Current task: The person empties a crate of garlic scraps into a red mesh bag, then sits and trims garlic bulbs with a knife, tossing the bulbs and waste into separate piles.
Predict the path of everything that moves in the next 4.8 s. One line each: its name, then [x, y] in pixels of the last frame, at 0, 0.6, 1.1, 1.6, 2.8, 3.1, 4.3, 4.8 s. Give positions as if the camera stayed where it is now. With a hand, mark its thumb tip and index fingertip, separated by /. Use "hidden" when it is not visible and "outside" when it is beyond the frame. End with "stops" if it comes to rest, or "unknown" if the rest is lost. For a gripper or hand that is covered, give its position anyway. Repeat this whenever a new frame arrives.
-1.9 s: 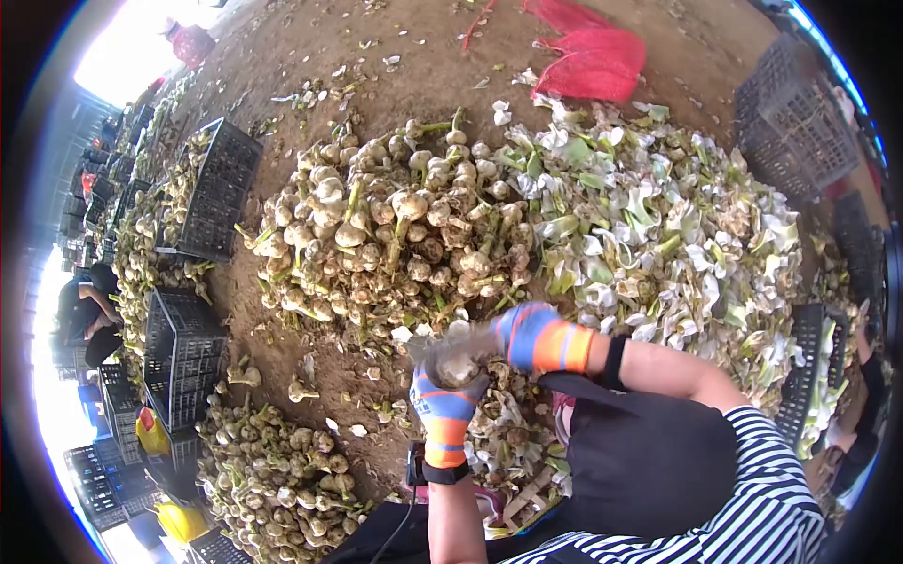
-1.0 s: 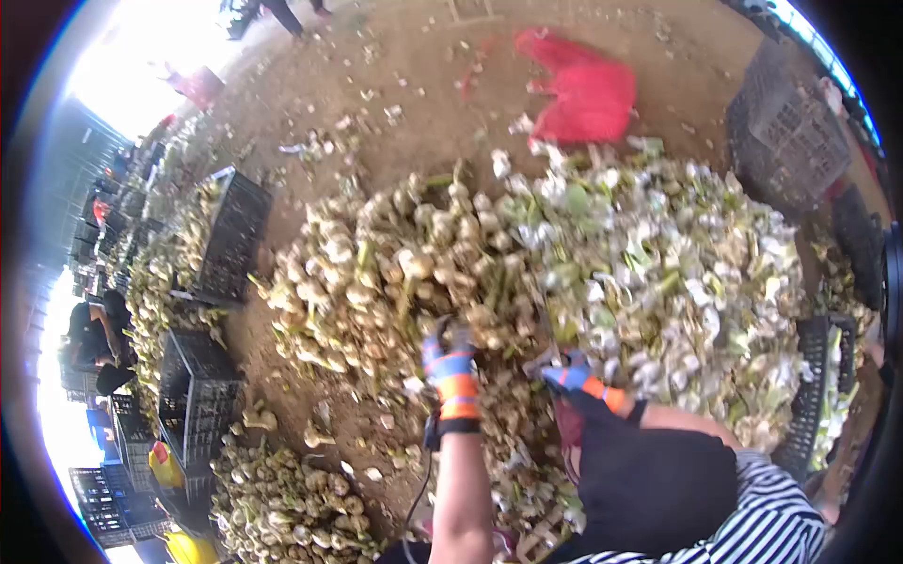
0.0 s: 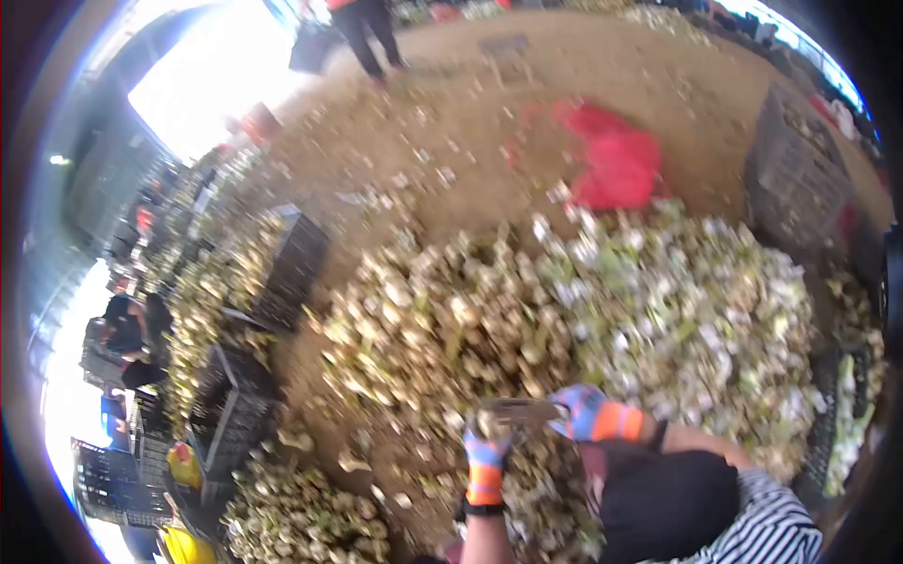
cleaver-style knife: [525, 412] [510, 451] [555, 368] [506, 453] [586, 372] [591, 372] [509, 437] [552, 360]
left hand: [502, 425]/[494, 404] [516, 426]/[500, 408] [523, 436]/[497, 420] [511, 427]/[499, 412] [500, 402]/[489, 388] [533, 391]/[527, 368] [517, 424]/[486, 399] [518, 438]/[489, 414]
right hand: [555, 423]/[548, 408] [556, 443]/[547, 429] [571, 397]/[572, 391] [552, 442]/[544, 431] [574, 398]/[575, 402] [579, 397]/[577, 394] [553, 432]/[548, 420] [569, 389]/[572, 383]

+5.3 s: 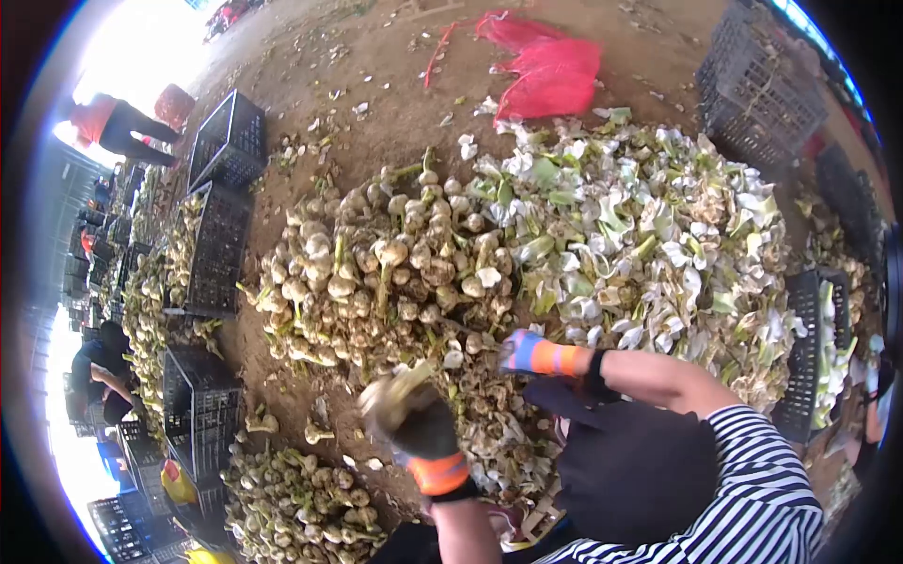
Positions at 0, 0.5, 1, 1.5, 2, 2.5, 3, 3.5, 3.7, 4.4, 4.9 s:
cleaver-style knife: [487, 347] [542, 290] [521, 319] [468, 398] [518, 322] [554, 295] [557, 300] [487, 366] [480, 377] [491, 355] [562, 285]
garlic bulb: hidden hidden [433, 367] [462, 369] [439, 378] [323, 443] hidden hidden hidden hidden hidden
garlic bulb: hidden hidden hidden hidden hidden hidden [488, 327] [479, 347] [481, 350] [460, 360] [343, 433]
left hand: [366, 418]/[371, 392] [487, 352]/[475, 331] [449, 369]/[427, 350] [472, 369]/[457, 351] [462, 375]/[447, 363] [350, 416]/[348, 406] [501, 330]/[483, 313] [487, 347]/[474, 333] [488, 350]/[478, 337] [471, 361]/[462, 345] [370, 409]/[380, 379]
right hand: [503, 360]/[504, 356] [533, 327]/[529, 324] [520, 344]/[515, 337] [517, 384]/[508, 371] [511, 346]/[514, 343] [534, 326]/[531, 326] [539, 327]/[537, 321] [526, 365]/[521, 351] [530, 375]/[520, 359] [522, 365]/[517, 348] [549, 312]/[554, 309]

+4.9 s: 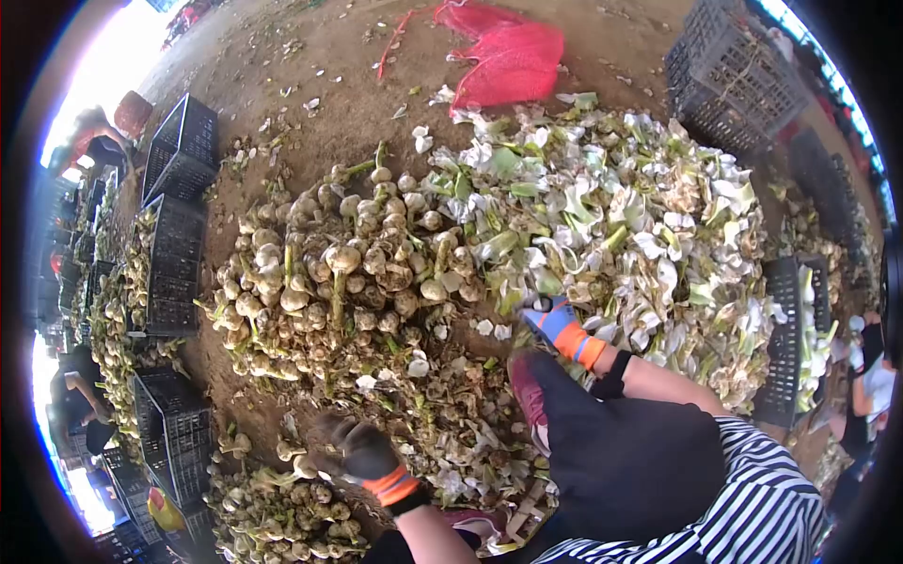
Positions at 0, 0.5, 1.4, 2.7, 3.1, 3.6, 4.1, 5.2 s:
cleaver-style knife: [528, 285] [478, 318] [421, 434] [419, 419] [441, 324] [454, 355] [451, 326] [406, 422]
garlic bulb: hidden [431, 336] [414, 398] [412, 402] [387, 425] [273, 522] hidden hidden
large garlic bulb with long stem: [343, 258] [343, 258] [343, 258] [343, 258] [343, 258] [343, 258] [332, 252] [387, 389]
left hand: [332, 436]/[338, 404] [443, 345]/[437, 328] [414, 398]/[401, 381] [426, 400]/[411, 388] [411, 417]/[396, 412] [288, 505]/[280, 499] [352, 271]/[321, 248] [369, 394]/[365, 377]
right hand: [515, 314]/[520, 310] [493, 354]/[482, 337] [473, 414]/[460, 402] [467, 411]/[454, 401] [465, 358]/[470, 353] [461, 380]/[465, 372] [464, 366]/[460, 345] [458, 410]/[446, 387]

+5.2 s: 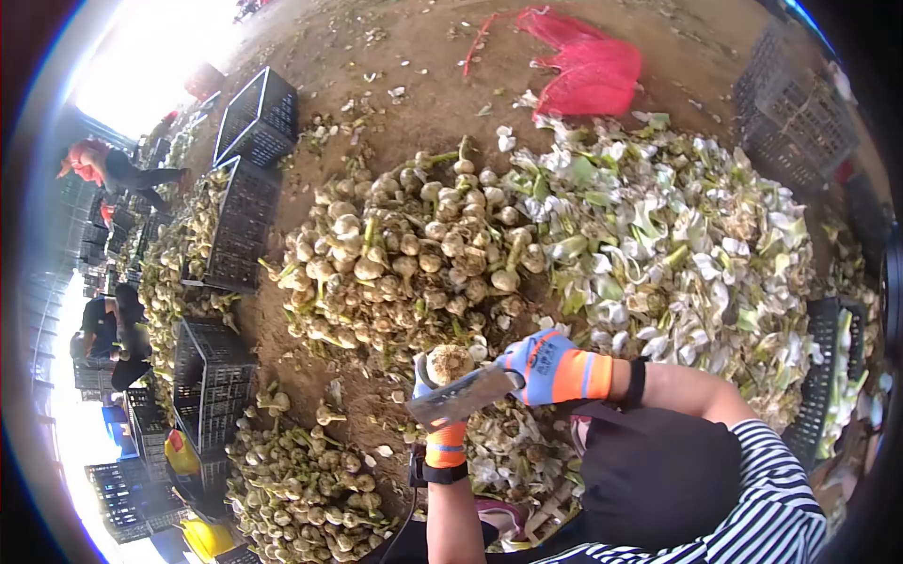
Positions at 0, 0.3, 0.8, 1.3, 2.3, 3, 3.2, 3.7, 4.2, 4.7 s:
cleaver-style knife: [466, 395] [463, 400] [471, 403] [467, 416] [497, 377] [532, 317] [535, 335] [513, 325] [484, 386] [478, 417]
large garlic bulb with long stem: [449, 364] [457, 366] [462, 376] [463, 384] [422, 388] hidden hidden hidden hidden hidden
left hand: [433, 365]/[431, 349] [429, 365]/[443, 351] [472, 383]/[444, 357] [477, 389]/[450, 368] [405, 393]/[420, 377] [458, 364]/[457, 351] [475, 403]/[466, 393] [479, 376]/[454, 363] [479, 385]/[451, 363] [482, 387]/[470, 371]
right hand: [517, 390]/[509, 368] [520, 391]/[511, 373] [526, 398]/[516, 380] [526, 406]/[514, 388] [500, 393]/[497, 389] [539, 361]/[533, 360] [537, 366]/[536, 364] [529, 361]/[530, 349] [519, 387]/[515, 376] [530, 401]/[518, 383]

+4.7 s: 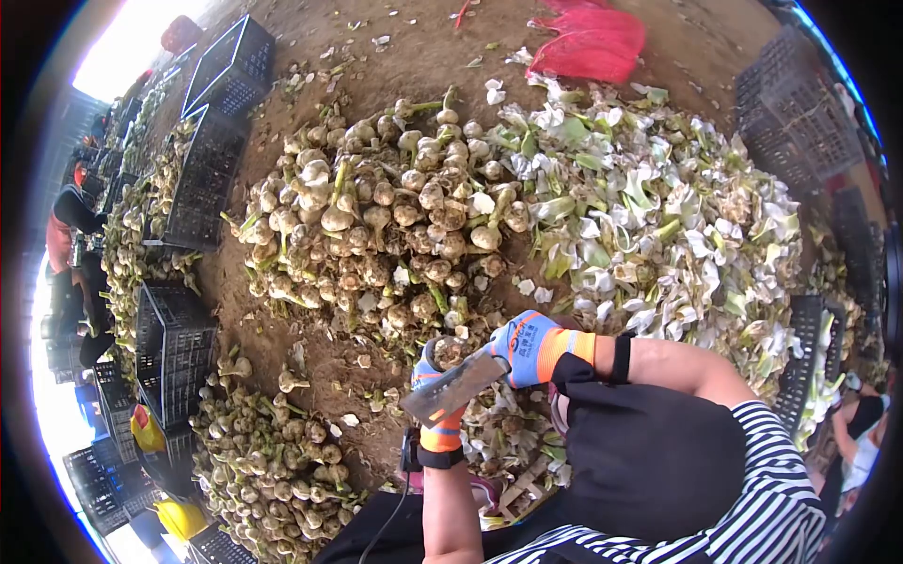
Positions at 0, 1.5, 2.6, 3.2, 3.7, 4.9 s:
cleaver-style knife: [456, 388] [500, 290] [445, 393] [446, 391] [492, 275] [496, 282]
garlic bulb: hidden [378, 329] [447, 353] [444, 362] [436, 369] hidden
left hand: [461, 354]/[447, 336] [393, 332]/[368, 318] [452, 353]/[438, 334] [440, 359]/[438, 342] [468, 369]/[441, 345] [420, 328]/[396, 309]
right hand: [514, 371]/[501, 351] [510, 336]/[503, 334] [506, 381]/[494, 360] [508, 382]/[497, 359] [511, 314]/[516, 309] [505, 327]/[503, 321]

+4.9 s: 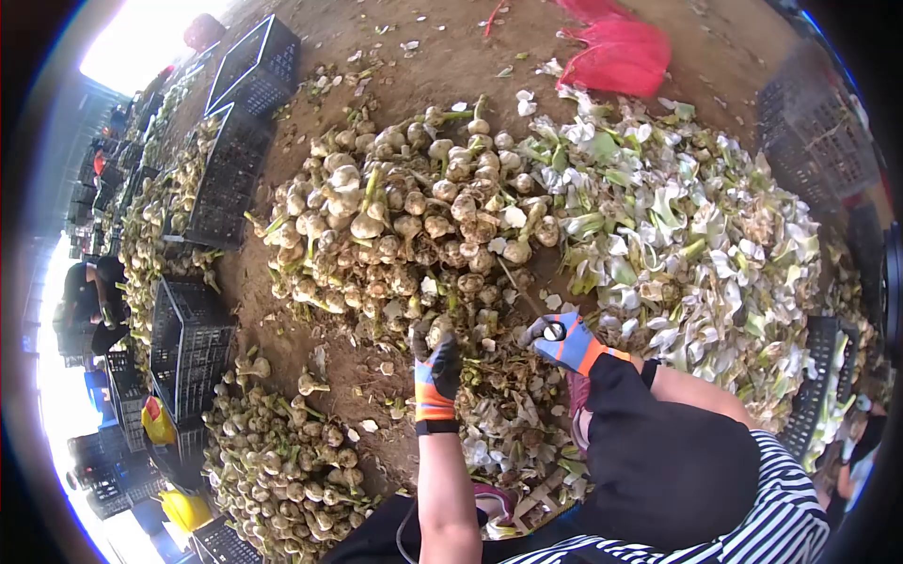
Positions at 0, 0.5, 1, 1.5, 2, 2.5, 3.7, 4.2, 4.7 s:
cleaver-style knife: [526, 298] [476, 378] [473, 387] [493, 347] [470, 338] [558, 300] [521, 310] [486, 339] [558, 305]
garlic bulb: [436, 333] [459, 342] [476, 348] [473, 357] [442, 356] hidden hidden hidden hidden
garlic bulb: hidden hidden hidden hidden hidden hidden [492, 364] [461, 352] hidden
left hand: [448, 340]/[424, 319] [484, 349]/[447, 318] [485, 353]/[461, 328] [499, 369]/[470, 344] [440, 363]/[443, 358] [460, 297]/[451, 288] [509, 358]/[491, 340] [470, 352]/[474, 350] [486, 313]/[462, 302]
right hand: [533, 342]/[531, 337] [528, 373]/[523, 355] [536, 378]/[528, 362] [544, 351]/[542, 341] [513, 367]/[511, 362] [553, 333]/[545, 331] [560, 344]/[558, 335] [522, 371]/[520, 365] [551, 336]/[544, 333]

